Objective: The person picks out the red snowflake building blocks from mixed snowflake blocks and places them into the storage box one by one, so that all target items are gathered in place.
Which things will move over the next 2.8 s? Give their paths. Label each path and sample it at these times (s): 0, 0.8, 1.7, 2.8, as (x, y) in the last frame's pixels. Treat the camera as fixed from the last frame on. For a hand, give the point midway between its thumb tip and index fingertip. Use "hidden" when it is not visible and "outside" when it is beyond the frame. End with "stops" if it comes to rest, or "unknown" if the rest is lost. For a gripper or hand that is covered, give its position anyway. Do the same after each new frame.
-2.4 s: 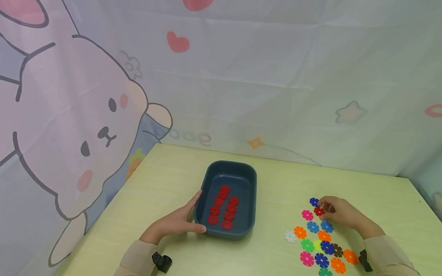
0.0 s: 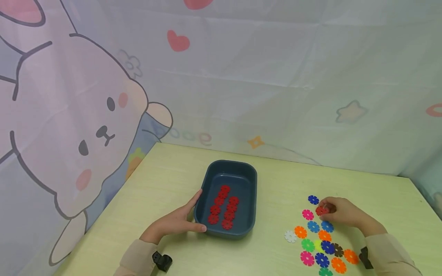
red snowflake block: (322, 210) (314, 202) (258, 182) hidden
right hand: (311, 209) (303, 202) (252, 181) unknown

